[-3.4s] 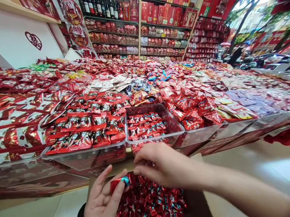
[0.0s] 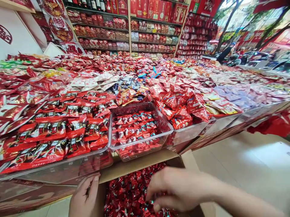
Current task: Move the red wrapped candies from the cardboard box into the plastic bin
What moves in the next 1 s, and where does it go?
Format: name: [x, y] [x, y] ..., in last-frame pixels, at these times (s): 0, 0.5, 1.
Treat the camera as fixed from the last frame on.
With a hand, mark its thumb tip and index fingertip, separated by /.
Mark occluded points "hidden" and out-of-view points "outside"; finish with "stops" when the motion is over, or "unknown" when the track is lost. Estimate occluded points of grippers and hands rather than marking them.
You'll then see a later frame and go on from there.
right hand: [156, 205]/[149, 199] [143, 120]/[142, 116] unknown

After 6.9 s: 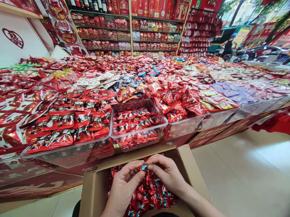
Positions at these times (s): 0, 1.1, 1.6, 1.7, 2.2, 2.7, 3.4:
red and teal wrapped candy: [144, 168] [137, 178] hidden hidden hidden hidden hidden
left hand: [143, 173]/[142, 165] [135, 182]/[137, 171] [103, 168]/[103, 163] [103, 168]/[103, 163] [103, 169]/[103, 164] [103, 167]/[104, 163] [127, 196]/[128, 182]
right hand: [149, 167]/[147, 168] [147, 183]/[138, 180] [142, 110]/[144, 111] [142, 104]/[143, 106] [142, 109]/[143, 111] [141, 135]/[143, 139] [172, 187]/[167, 179]

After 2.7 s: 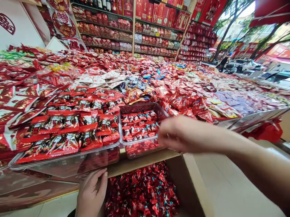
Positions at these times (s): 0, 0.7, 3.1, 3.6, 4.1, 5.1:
left hand: [105, 177]/[106, 172] [129, 210]/[130, 192] unknown
right hand: [160, 143]/[160, 147] [176, 197]/[170, 188] [142, 130]/[143, 126] [145, 123]/[145, 122] outside/[145, 193] [161, 205]/[153, 177]

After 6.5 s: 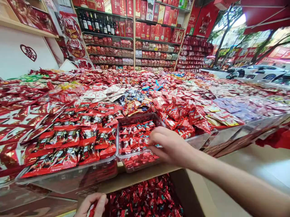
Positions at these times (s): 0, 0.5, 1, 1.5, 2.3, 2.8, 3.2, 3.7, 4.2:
red and white wrapped candy: [149, 142] [135, 137] hidden hidden hidden hidden hidden hidden hidden
red and white wrapped candy: hidden hidden [104, 211] [149, 213] [154, 203] [146, 204] [149, 143] hidden hidden
right hand: [150, 149]/[150, 150] [140, 141]/[140, 140] [139, 139]/[140, 139] [154, 209]/[156, 214] [164, 212]/[157, 208] outside [151, 144]/[149, 143] [138, 150]/[135, 149] [137, 151]/[137, 149]

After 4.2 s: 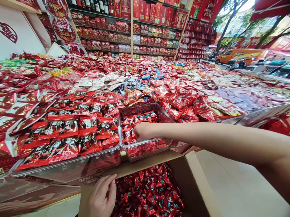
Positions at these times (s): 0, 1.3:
right hand: [139, 141]/[138, 139] [154, 187]/[154, 183]

